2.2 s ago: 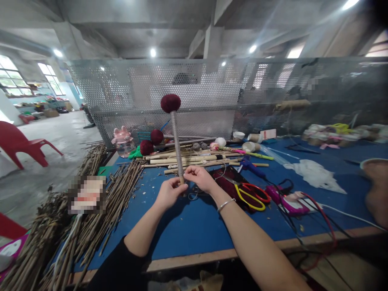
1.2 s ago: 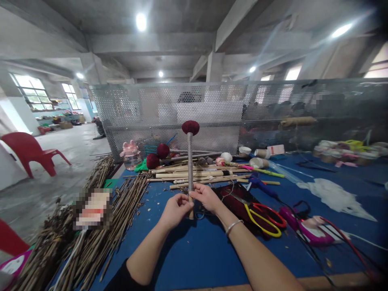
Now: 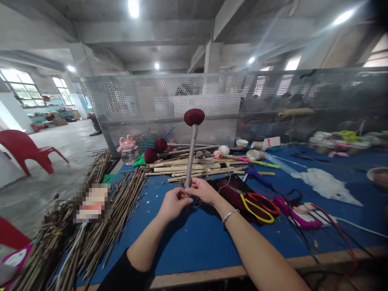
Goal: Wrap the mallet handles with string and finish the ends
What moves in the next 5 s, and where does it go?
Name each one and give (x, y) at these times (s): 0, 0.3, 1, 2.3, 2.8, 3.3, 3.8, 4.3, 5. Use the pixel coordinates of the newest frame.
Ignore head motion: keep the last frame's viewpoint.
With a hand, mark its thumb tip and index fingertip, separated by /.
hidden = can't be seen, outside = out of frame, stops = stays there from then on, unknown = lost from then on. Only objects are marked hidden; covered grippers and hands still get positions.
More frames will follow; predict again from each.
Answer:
mallet with maroon head and string-wrapped handle: (192, 154) (190, 163) (191, 158) (185, 164) (183, 162) (183, 165) (179, 169) (174, 173) (164, 172)
left hand: (195, 200)/(188, 197) (196, 197)/(193, 198) (196, 199)/(196, 197) (192, 205)/(189, 204) (193, 203)/(191, 204) (195, 204)/(190, 204) (184, 181)/(180, 180) (181, 182)/(182, 180) (180, 183)/(172, 176)
right hand: (185, 190)/(185, 186) (190, 189)/(189, 188) (190, 187)/(189, 186) (182, 192)/(183, 190) (184, 191)/(184, 189) (183, 190)/(184, 189) (177, 198)/(182, 197) (177, 201)/(181, 201) (173, 205)/(182, 202)

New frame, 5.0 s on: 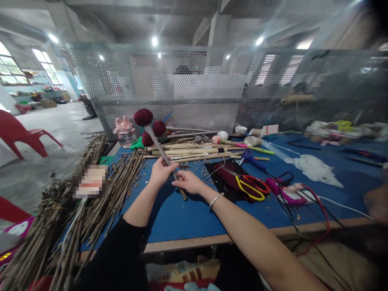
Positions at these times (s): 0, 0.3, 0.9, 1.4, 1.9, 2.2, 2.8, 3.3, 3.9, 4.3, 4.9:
mallet with maroon head and string-wrapped handle: (162, 154) (169, 153) (175, 155) (173, 154) (174, 152) (175, 142) (185, 138) (182, 146) (176, 148) (181, 145) (183, 146)
left hand: (178, 163)/(171, 157) (179, 163)/(175, 157) (183, 168)/(177, 156) (182, 169)/(179, 160) (183, 168)/(180, 158) (181, 163)/(181, 163) (185, 171)/(190, 175) (190, 172)/(189, 178) (192, 181)/(185, 184) (192, 183)/(185, 183) (191, 180)/(183, 181)
right hand: (171, 184)/(180, 182) (173, 188)/(176, 186) (177, 186)/(179, 185) (183, 193)/(177, 186) (180, 188)/(180, 185) (181, 179)/(178, 176) (186, 172)/(184, 169) (185, 172)/(183, 171) (180, 173)/(182, 175) stops

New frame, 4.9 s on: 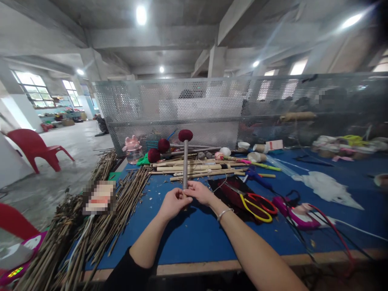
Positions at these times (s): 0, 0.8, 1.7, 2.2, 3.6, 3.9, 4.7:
mallet with maroon head and string-wrapped handle: (186, 163) (189, 169) (185, 169) (191, 168) (187, 171) stops
left hand: (193, 198)/(186, 198) (189, 191)/(189, 198) (194, 202)/(186, 202) (198, 197)/(189, 198) (196, 195)/(194, 198) (195, 194)/(192, 199) (197, 196)/(193, 202)

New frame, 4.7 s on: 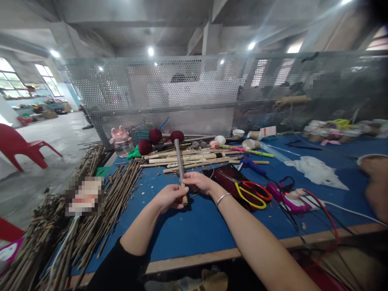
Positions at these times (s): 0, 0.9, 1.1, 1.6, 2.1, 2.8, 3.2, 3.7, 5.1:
mallet with maroon head and string-wrapped handle: (180, 163) (180, 160) (181, 162) (178, 167) (169, 161) (163, 162) (168, 165) (183, 176) (179, 180)
left hand: (191, 189)/(187, 194) (190, 188)/(190, 193) (185, 184)/(185, 191) (182, 179)/(179, 181) (175, 175)/(177, 172) (176, 177)/(174, 170) (175, 175)/(174, 167) (181, 206)/(176, 210) (177, 210)/(177, 223)
right hand: (182, 182)/(183, 184) (182, 180)/(181, 182) (180, 181)/(182, 184) (169, 191)/(177, 193) (173, 188)/(177, 191) (172, 199)/(178, 194) (174, 198)/(175, 195) (170, 193)/(177, 195) (174, 199)/(179, 197)

